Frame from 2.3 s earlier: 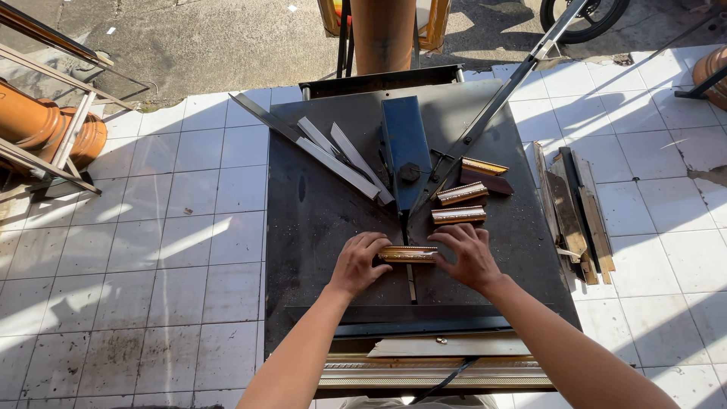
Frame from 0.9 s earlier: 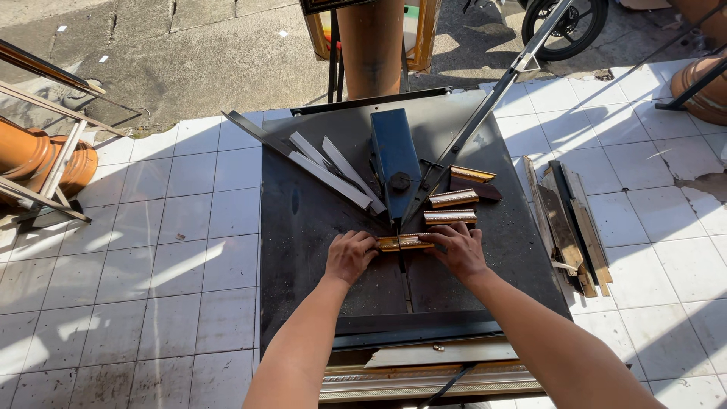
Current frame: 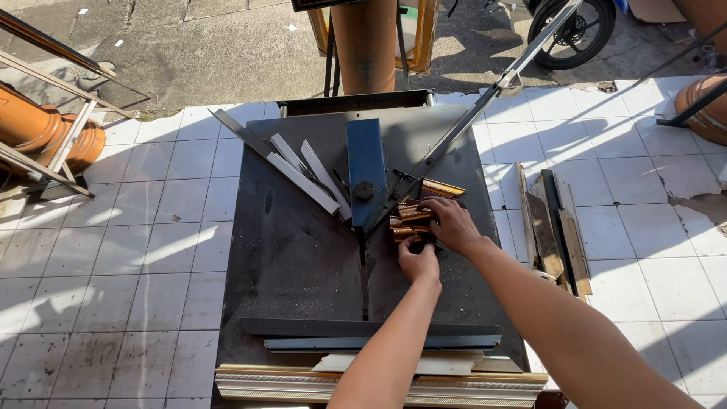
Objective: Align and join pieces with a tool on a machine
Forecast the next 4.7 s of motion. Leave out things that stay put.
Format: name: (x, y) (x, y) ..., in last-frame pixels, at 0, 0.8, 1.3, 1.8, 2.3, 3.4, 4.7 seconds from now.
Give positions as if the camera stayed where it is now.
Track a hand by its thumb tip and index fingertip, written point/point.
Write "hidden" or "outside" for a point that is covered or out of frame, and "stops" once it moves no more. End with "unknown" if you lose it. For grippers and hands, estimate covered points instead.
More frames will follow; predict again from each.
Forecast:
short gold moulding piece: (409, 234) (391, 264) hidden hidden hidden hidden hidden
bunch of gold moulding offcuts: (420, 211) (396, 245) (426, 224) (452, 204) (512, 221) outside outside
left hand: (434, 246)/(415, 240) (383, 361)/(385, 335) (409, 234)/(382, 247) (418, 208)/(382, 233) (447, 221)/(428, 231) outside outside
right hand: (429, 223)/(417, 207) (390, 251)/(407, 215) (399, 246)/(409, 212) (407, 234)/(413, 216) (433, 243)/(434, 225) outside outside

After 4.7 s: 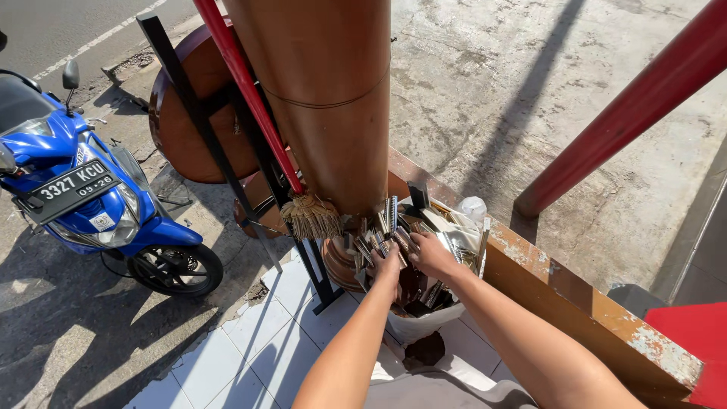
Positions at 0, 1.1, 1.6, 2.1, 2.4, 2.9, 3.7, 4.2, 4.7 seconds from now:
left hand: (396, 241)/(371, 252) outside unknown
right hand: (403, 257)/(404, 233) outside outside outside outside unknown

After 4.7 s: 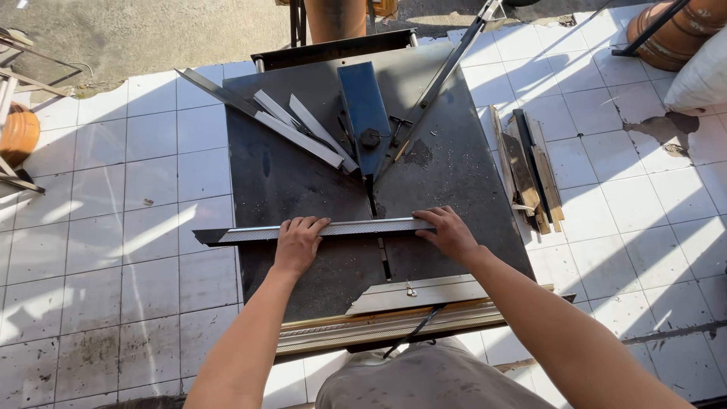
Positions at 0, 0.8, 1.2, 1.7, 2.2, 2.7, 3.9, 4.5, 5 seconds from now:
black and silver moulding strip: (329, 229) (309, 204) (308, 200) (296, 172) (284, 202) (321, 217) (344, 176) (327, 186) (319, 208)
short black moulding offcut: hidden hidden hidden hidden (393, 180) (432, 170) (434, 143) stops
left hand: (325, 240)/(334, 221) (331, 208)/(332, 206) (336, 207)/(332, 207) (329, 177)/(325, 177) (333, 206)/(330, 202) (343, 228)/(354, 217) (339, 189)/(339, 185) (340, 198)/(340, 194) (317, 222)/(325, 204)
right hand: (413, 236)/(411, 215) (403, 199)/(402, 186) (404, 196)/(402, 187) (394, 165)/(393, 157) (407, 195)/(406, 189) (443, 195)/(436, 170) (398, 176)/(400, 174) (400, 181)/(401, 180) (436, 191)/(430, 179)

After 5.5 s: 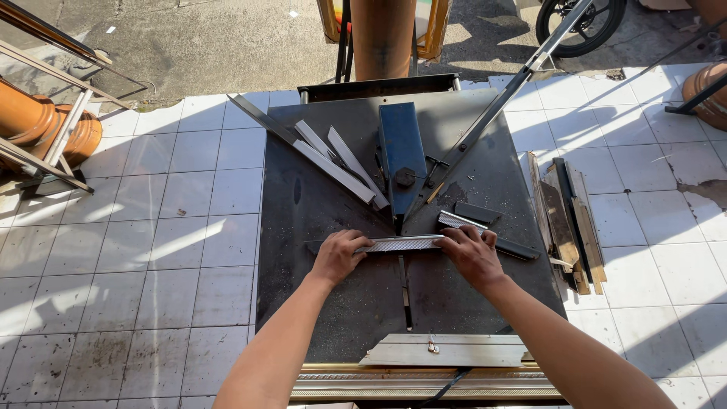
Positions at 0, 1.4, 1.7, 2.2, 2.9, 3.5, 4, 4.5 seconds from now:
black and silver moulding strip: (381, 244) (389, 264) (405, 259) (405, 257) (403, 216) (401, 224) (406, 265) hidden
left hand: (370, 259)/(375, 249) (405, 275)/(413, 262) (387, 274)/(388, 255) (392, 271)/(391, 264) (386, 227)/(382, 223) (384, 239)/(381, 234) (411, 296)/(396, 274) (476, 221)/(438, 240)
right hand: (438, 250)/(434, 246) (474, 245)/(468, 237) (431, 269)/(430, 255) (422, 266)/(423, 256) (427, 224)/(430, 219) (422, 231)/(431, 226) (452, 286)/(453, 276) (479, 208)/(491, 179)

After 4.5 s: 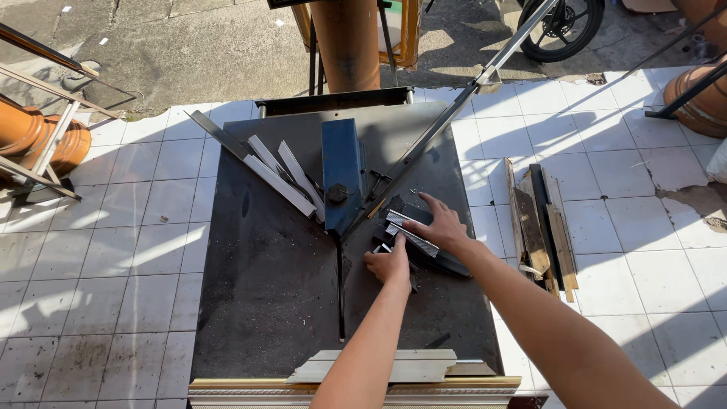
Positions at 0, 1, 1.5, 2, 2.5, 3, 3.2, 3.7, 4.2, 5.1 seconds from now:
bunch of black moulding offcuts: (411, 233) (407, 240) (400, 227) (408, 230) (471, 258) (587, 277) (567, 272) (461, 249) (449, 244) hidden
left hand: (400, 240)/(369, 257) (400, 245)/(368, 261) (404, 205)/(372, 223) (418, 219)/(386, 231) (490, 237)/(449, 241) (601, 248)/(547, 260) (567, 245)/(532, 260) (439, 245)/(436, 257) (436, 251)/(450, 246) (478, 296)/(485, 295)
right hand: (398, 228)/(418, 198) (463, 302)/(471, 287) (395, 228)/(401, 211) (391, 229)/(409, 212) (466, 253)/(457, 244) (585, 272)/(567, 272) (566, 263)/(550, 263) (459, 242)/(458, 252) (455, 237)/(454, 246) (461, 229)/(468, 234)

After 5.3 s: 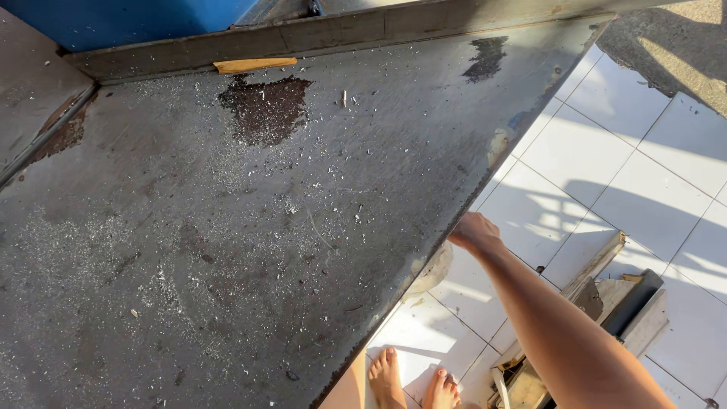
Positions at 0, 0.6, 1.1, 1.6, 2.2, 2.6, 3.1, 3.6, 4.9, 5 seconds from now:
left hand: (396, 350)/(393, 336) (381, 334)/(381, 326) (377, 346)/(380, 345) unknown
right hand: (440, 235)/(449, 231) (440, 241)/(443, 255) (462, 269)/(447, 287) outside outside outside outside outside outside outside

